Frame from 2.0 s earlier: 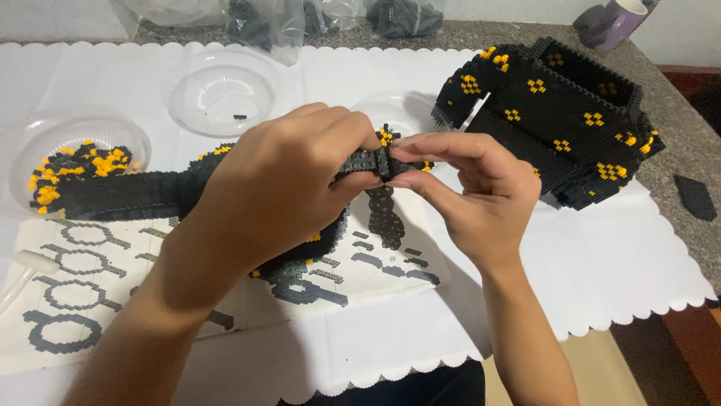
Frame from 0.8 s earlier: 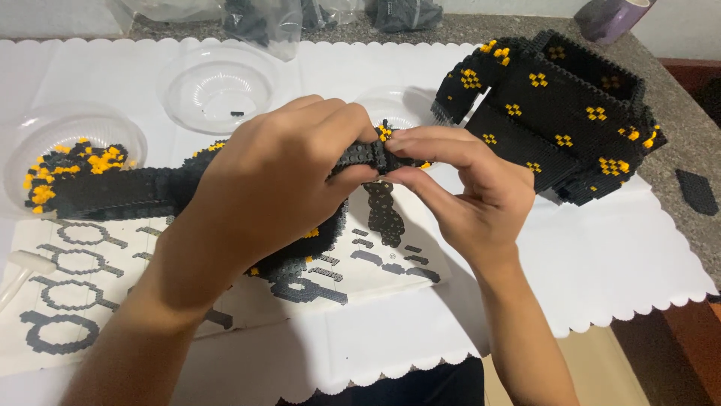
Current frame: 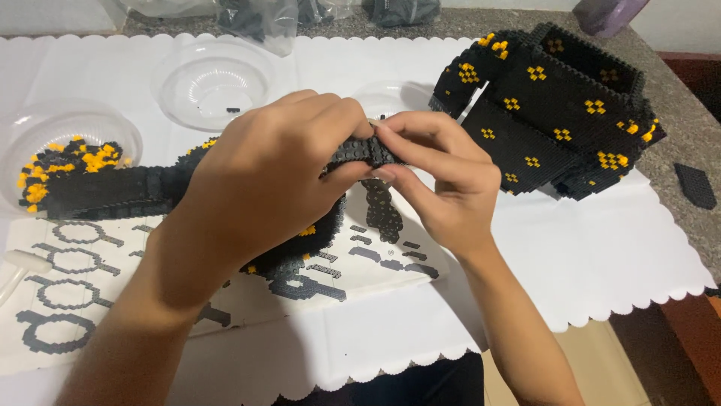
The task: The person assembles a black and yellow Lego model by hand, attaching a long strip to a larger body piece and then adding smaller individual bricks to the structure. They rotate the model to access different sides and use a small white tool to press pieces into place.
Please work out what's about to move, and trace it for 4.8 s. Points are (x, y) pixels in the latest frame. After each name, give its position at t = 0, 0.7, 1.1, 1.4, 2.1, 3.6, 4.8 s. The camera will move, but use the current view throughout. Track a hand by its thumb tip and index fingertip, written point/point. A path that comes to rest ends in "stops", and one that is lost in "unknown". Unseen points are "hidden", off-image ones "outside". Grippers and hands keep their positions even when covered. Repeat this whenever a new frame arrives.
black and yellow brick model with long strips: (221, 192) (222, 197) (222, 200) (226, 200) (234, 204) (226, 202) (228, 201)
small black brick: (383, 152) (387, 160) (387, 160) (389, 163) (429, 115) (423, 106) (413, 108)
left hand: (364, 170)/(349, 144) (370, 181)/(349, 154) (373, 182)/(349, 154) (374, 181)/(354, 151) (375, 192)/(376, 152) (359, 183)/(372, 156) (359, 185)/(360, 161)
right hand: (381, 167)/(383, 135) (390, 168)/(381, 143) (390, 168)/(401, 138) (388, 170)/(400, 144) (441, 116)/(433, 96) (437, 104)/(422, 97) (424, 110)/(411, 103)

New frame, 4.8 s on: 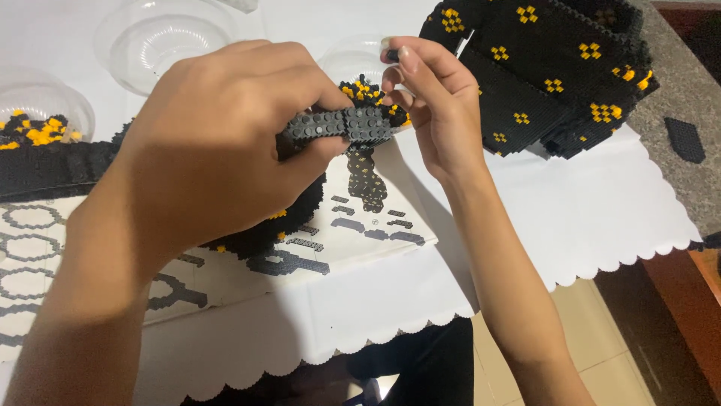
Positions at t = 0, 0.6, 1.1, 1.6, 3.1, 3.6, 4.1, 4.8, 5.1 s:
black and yellow brick model with long strips: (178, 167) (168, 165) (165, 168) (171, 169) (175, 174) (176, 174) (178, 178) (182, 185) (182, 182)
small black brick: (392, 55) (385, 158) (383, 147) (387, 154) (388, 162) (389, 163) (392, 176) (399, 187) (397, 184)
left hand: (333, 144)/(332, 116) (342, 151)/(335, 134) (341, 163)/(334, 137) (344, 170)/(343, 144) (350, 177)/(345, 153) (350, 177)/(345, 155) (353, 189)/(348, 163) (355, 202)/(358, 172) (355, 197)/(358, 171)
right hand: (405, 56)/(391, 51) (388, 168)/(404, 134) (378, 161)/(398, 125) (386, 175)/(413, 115) (398, 182)/(413, 117) (396, 184)/(413, 118) (399, 197)/(412, 135) (416, 206)/(433, 147) (413, 205)/(433, 145)

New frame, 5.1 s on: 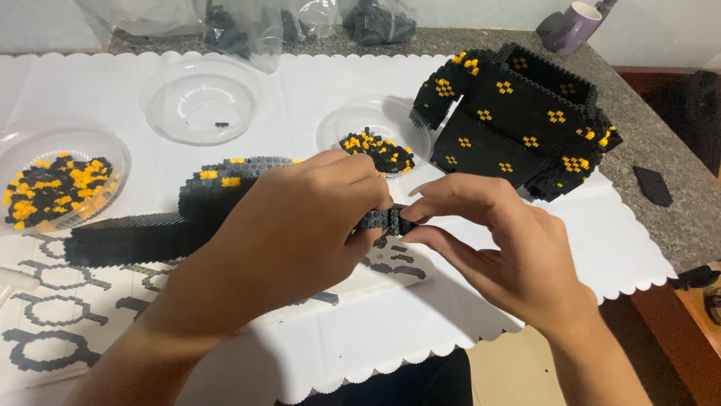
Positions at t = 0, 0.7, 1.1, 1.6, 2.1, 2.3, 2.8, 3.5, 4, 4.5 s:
black and yellow brick model with long strips: (231, 221) (230, 221) (231, 221) (225, 225) (226, 222) (223, 224) (223, 224) (216, 226) stops
small black brick: (406, 224) (406, 218) (404, 224) (402, 232) (399, 241) (399, 242) (394, 243) (388, 251) stops
left hand: (368, 235)/(372, 213) (382, 236)/(416, 193) (408, 211)/(394, 200) (407, 214)/(382, 213) (373, 259)/(392, 224) (374, 262)/(392, 228) (377, 266)/(391, 230) (372, 240)/(393, 238) (374, 236)/(392, 240) (373, 237)/(392, 246)
right hand: (417, 241)/(433, 196) (411, 239)/(444, 184) (409, 240)/(463, 186) (402, 242)/(454, 191) (402, 267)/(445, 201) (403, 270)/(443, 204) (401, 271)/(449, 204) (397, 272)/(444, 215) (395, 280)/(437, 221) (398, 265)/(458, 211)

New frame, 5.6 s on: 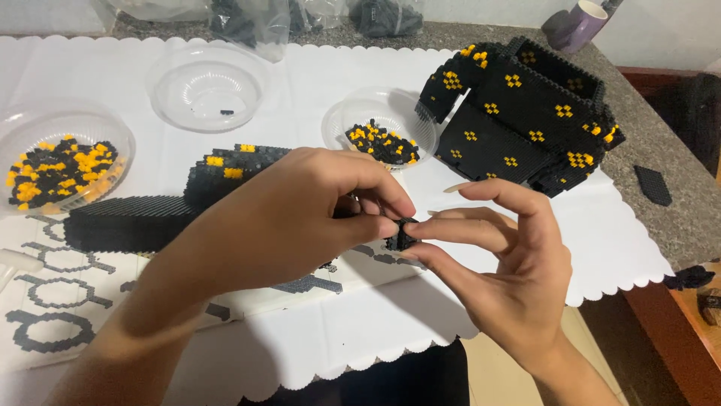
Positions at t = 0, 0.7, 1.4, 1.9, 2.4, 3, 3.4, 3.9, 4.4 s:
left hand: (386, 224)/(403, 229) (387, 225)/(404, 231) (383, 221)/(407, 226) (429, 245)/(408, 225) (411, 234)/(403, 231) (415, 191)/(385, 231) (415, 194)/(388, 231) (413, 194)/(387, 232) (412, 197)/(393, 234)
right hand: (411, 255)/(466, 198) (412, 266)/(462, 197) (412, 262)/(454, 194) (418, 252)/(462, 184) (413, 258)/(464, 186) (409, 261)/(462, 174) (406, 260)/(466, 176) (405, 258)/(458, 171) (405, 255)/(452, 167)

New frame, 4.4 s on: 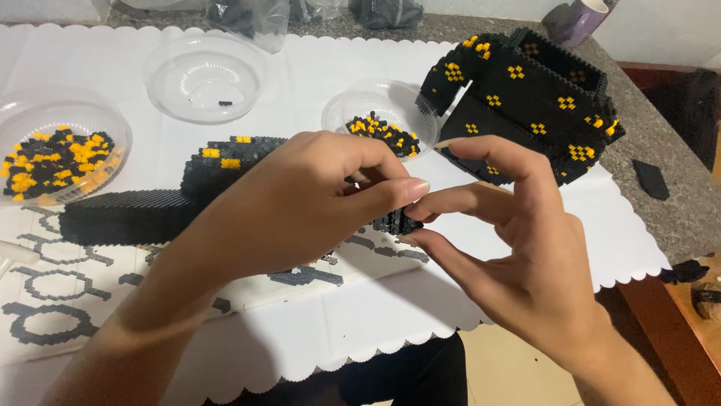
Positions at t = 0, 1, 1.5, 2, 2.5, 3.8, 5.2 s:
left hand: (419, 185)/(399, 223) (417, 186)/(398, 224) (428, 230)/(406, 228) (420, 210)/(405, 228) (420, 179)/(389, 221) (417, 186)/(397, 225) (404, 229)/(404, 221)

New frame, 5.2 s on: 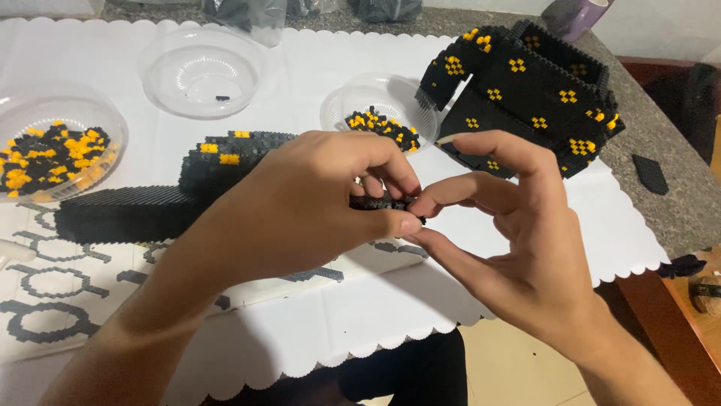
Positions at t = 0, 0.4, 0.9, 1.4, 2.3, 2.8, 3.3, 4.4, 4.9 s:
left hand: (406, 222)/(406, 214) (407, 223)/(406, 206) (418, 183)/(419, 210) (423, 175)/(398, 217) (423, 183)/(404, 223) (428, 204)/(409, 207) (429, 207)/(408, 211) (428, 172)/(398, 214) (432, 177)/(410, 224)
right hand: (409, 240)/(460, 150) (418, 243)/(458, 159) (410, 247)/(453, 169) (416, 251)/(466, 173) (415, 251)/(465, 185) (413, 252)/(465, 179) (411, 255)/(465, 182) (414, 250)/(469, 190) (413, 248)/(474, 190)

